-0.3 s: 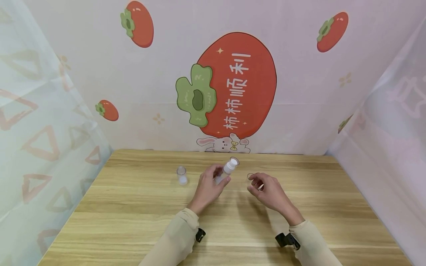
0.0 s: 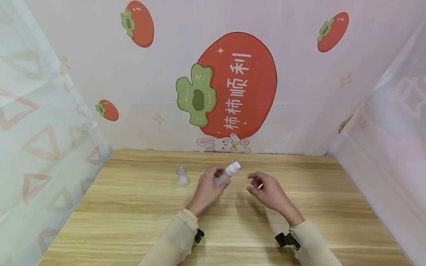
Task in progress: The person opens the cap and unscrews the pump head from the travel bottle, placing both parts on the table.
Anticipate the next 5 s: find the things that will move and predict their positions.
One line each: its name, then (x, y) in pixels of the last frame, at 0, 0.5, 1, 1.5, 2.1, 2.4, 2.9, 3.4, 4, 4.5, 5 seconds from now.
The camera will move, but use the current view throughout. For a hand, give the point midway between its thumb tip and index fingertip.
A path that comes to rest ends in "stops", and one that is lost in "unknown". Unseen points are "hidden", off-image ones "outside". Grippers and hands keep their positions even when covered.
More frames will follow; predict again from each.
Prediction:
clear travel bottle: (220, 180) (221, 180) (222, 182) (223, 184) (225, 186) (225, 185) (226, 185) (226, 185) (226, 185) (225, 185) (222, 184)
clear plastic cap: (234, 167) (239, 175) (239, 180) (239, 184) (241, 186) (241, 185) (241, 185) (241, 185) (242, 185) (244, 185) (246, 184)
white pump head: (232, 168) (236, 176) (237, 180) (237, 184) (239, 185) (239, 185) (239, 185) (239, 185) (239, 185) (238, 185) (234, 183)
left hand: (225, 176) (225, 180) (224, 183) (224, 185) (225, 187) (225, 186) (226, 186) (226, 186) (226, 186) (225, 186) (222, 185)
right hand: (245, 184) (241, 183) (237, 184) (235, 185) (233, 188) (233, 188) (234, 189) (235, 188) (235, 189) (237, 189) (240, 187)

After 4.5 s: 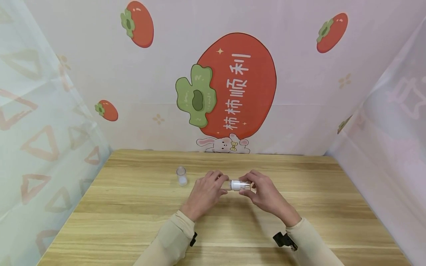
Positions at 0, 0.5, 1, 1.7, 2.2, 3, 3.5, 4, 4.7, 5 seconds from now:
clear travel bottle: (224, 185) (222, 184) (216, 182) (215, 181) (214, 181) (214, 181) (215, 182) (215, 182) (221, 186) (223, 187)
clear plastic cap: (244, 185) (245, 184) (248, 184) (253, 189) stops
white pump head: (238, 185) (234, 183) (228, 181) (227, 179) (227, 179) (227, 179) (227, 179) (229, 179) (234, 185) (236, 186)
left hand: (225, 187) (222, 186) (217, 184) (215, 182) (215, 183) (215, 183) (216, 184) (217, 184) (221, 188) (223, 189)
right hand: (237, 189) (240, 187) (243, 185) (248, 190) (250, 193) (248, 195) (248, 196) (249, 196) (243, 190) (237, 189)

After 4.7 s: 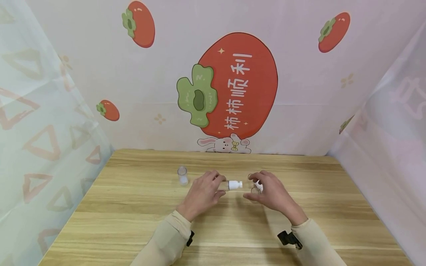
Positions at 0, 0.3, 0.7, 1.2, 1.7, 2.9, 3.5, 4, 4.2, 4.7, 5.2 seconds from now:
right hand: (243, 190) (238, 189) (234, 189) (231, 193) (231, 190) (232, 190) (233, 187) (234, 186) (235, 186) (235, 190) (234, 190)

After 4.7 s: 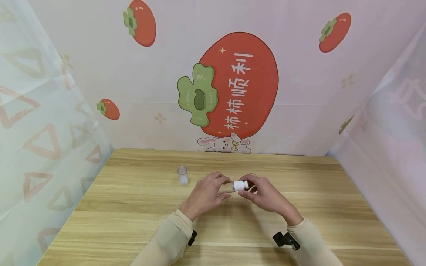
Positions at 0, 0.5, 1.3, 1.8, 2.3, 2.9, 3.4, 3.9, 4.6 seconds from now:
clear travel bottle: (226, 188) (225, 189) (226, 190) (226, 189) (226, 188) (226, 190) (223, 189) (216, 188) (204, 185)
white pump head: (240, 185) (241, 187) (242, 188) (242, 187) (242, 187) (245, 186) (250, 185) (254, 185) (256, 184)
left hand: (228, 190) (228, 191) (228, 193) (228, 192) (228, 191) (228, 191) (225, 191) (218, 190) (206, 186)
right hand: (235, 190) (234, 190) (235, 187) (236, 186) (236, 190) (239, 189) (244, 188) (247, 187) (249, 187)

